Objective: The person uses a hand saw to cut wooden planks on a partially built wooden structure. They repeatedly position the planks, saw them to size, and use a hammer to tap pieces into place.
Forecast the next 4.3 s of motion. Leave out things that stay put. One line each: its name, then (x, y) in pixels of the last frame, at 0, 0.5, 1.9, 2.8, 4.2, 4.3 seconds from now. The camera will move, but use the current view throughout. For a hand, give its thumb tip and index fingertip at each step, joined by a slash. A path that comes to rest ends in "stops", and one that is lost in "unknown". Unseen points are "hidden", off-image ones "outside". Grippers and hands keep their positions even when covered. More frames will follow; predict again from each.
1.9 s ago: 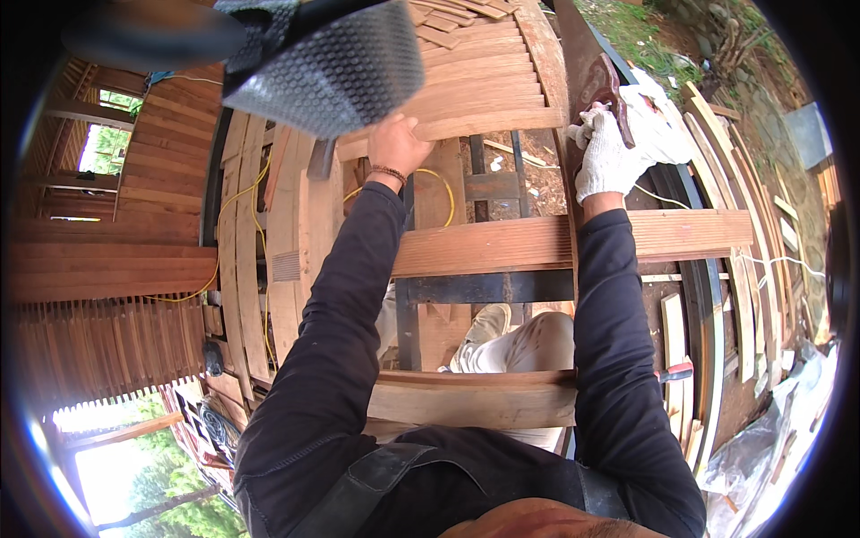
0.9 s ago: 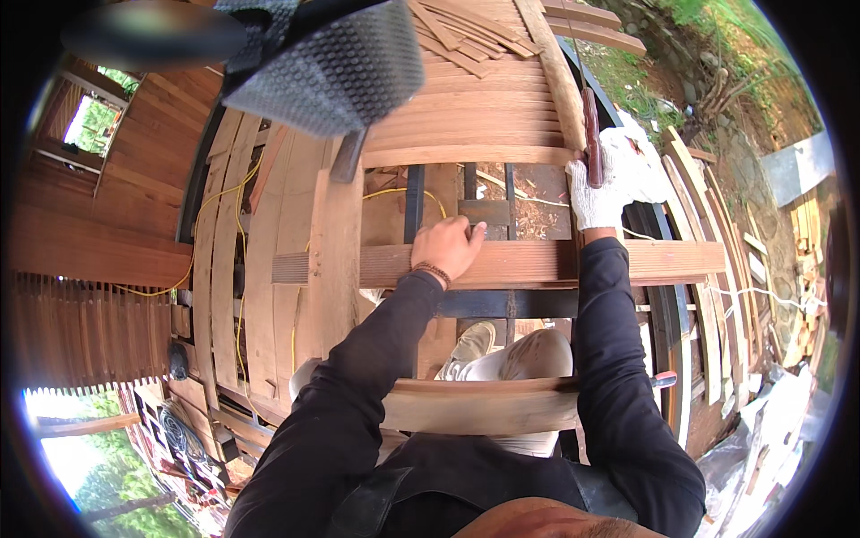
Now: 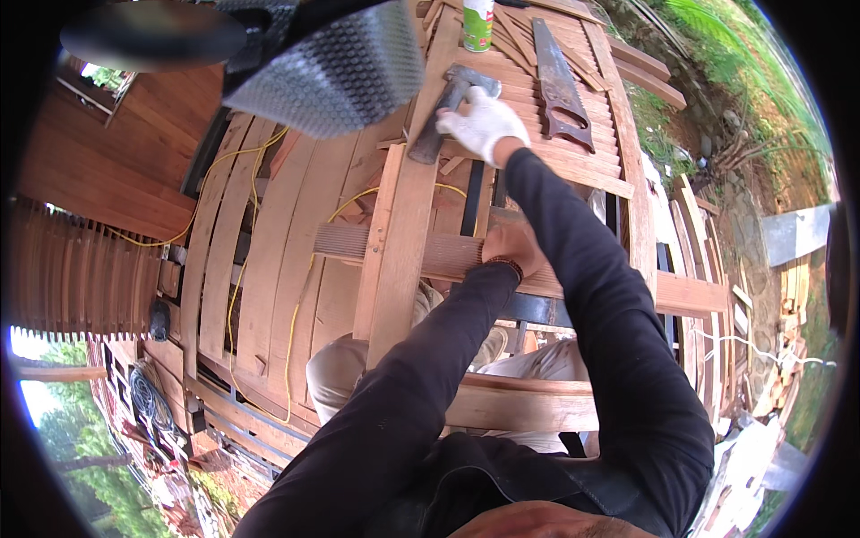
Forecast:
hatchet-style hammer with dark handle: (447, 108) (481, 146) (656, 246) (646, 243) (557, 177) (533, 163)
left hand: (545, 239)/(527, 234) (535, 243)/(517, 226) (557, 220)/(550, 179) (558, 224)/(544, 192) (561, 226)/(547, 218) (559, 223)/(546, 215)
right hand: (453, 117)/(479, 100) (457, 149)/(469, 129) (647, 229)/(641, 228) (640, 236)/(639, 218) (541, 172)/(549, 160) (516, 154)/(521, 153)

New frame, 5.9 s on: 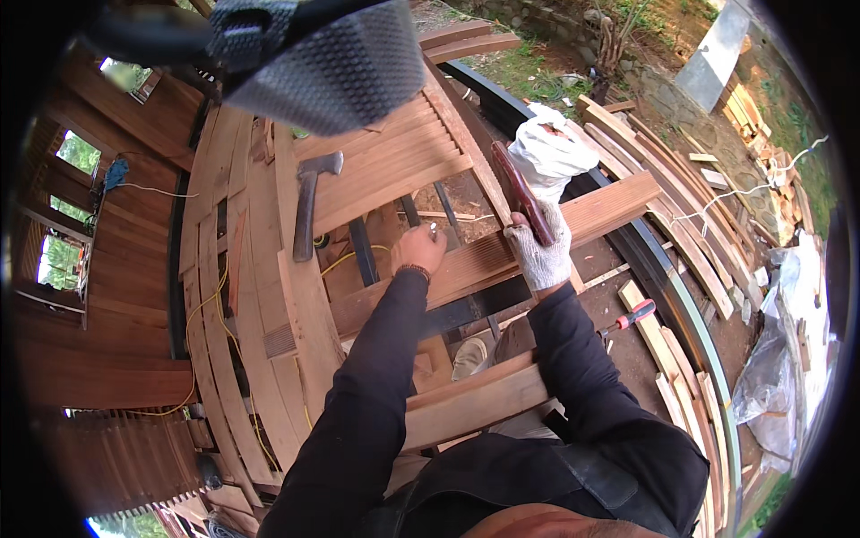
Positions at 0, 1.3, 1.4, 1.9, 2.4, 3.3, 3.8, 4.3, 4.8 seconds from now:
hand saw with reddish-brown handle: (494, 159) (503, 177) (503, 184) (506, 210) (508, 213) (513, 222) (510, 212) (508, 203) (502, 195)
left hand: (440, 233)/(429, 242) (457, 149)/(449, 158) (457, 149)/(449, 157) (450, 153)/(444, 160) (453, 152)/(446, 159) (453, 152)/(447, 159) (454, 147)/(447, 161) (457, 148)/(454, 160) (457, 148)/(455, 157)
right hand: (508, 222)/(520, 209) (515, 251)/(531, 229) (520, 266)/(535, 244) (522, 289)/(537, 270) (527, 291)/(538, 275) (531, 307)/(540, 290) (527, 299)/(539, 283) (522, 283)/(536, 266) (517, 269)/(527, 254)

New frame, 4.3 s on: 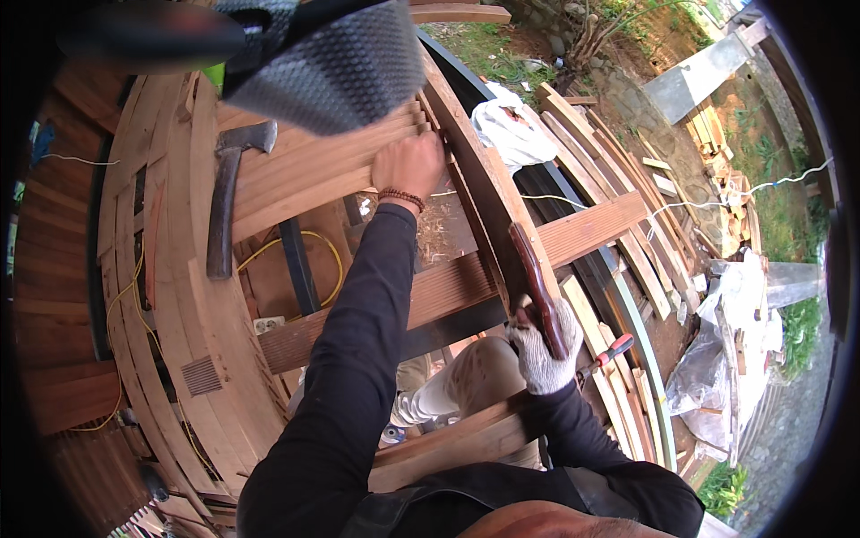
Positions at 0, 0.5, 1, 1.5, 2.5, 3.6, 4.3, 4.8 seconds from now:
hand saw with reddish-brown handle: (499, 226) (501, 214) (515, 219) (511, 255) (504, 232) (403, 100) (395, 105) (395, 105)
left hand: (434, 138)/(426, 152) (434, 139)/(427, 148) (416, 136)/(409, 145) (435, 132)/(424, 147) (433, 131)/(422, 146) (412, 134)/(403, 143) (412, 135)/(403, 145) (401, 145)/(386, 131)
right hand: (507, 330)/(523, 308) (507, 318)/(517, 296) (496, 327)/(509, 304) (523, 360)/(534, 331) (513, 331)/(527, 305) (430, 123)/(426, 108) (449, 177)/(486, 134) (444, 179)/(476, 133)

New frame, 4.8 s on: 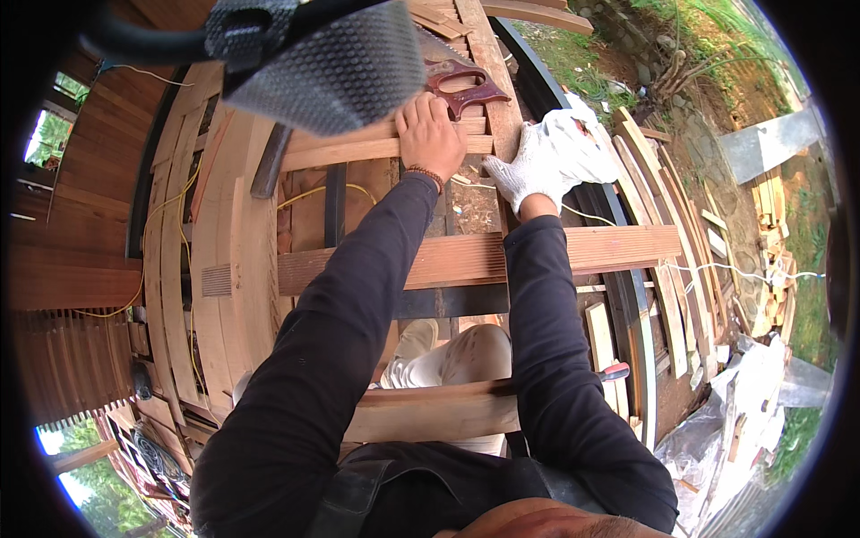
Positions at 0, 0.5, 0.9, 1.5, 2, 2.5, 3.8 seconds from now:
left hand: (455, 122)/(443, 106) (448, 111)/(434, 98) (445, 103)/(429, 96) (462, 160)/(455, 128) (462, 141)/(459, 121) (465, 149)/(465, 127) (403, 158)/(405, 132)
right hand: (487, 162)/(528, 128) (488, 166)/(526, 127) (493, 165)/(525, 129) (490, 165)/(524, 128) (490, 167)/(524, 130) (494, 164)/(527, 126) (440, 160)/(438, 126)

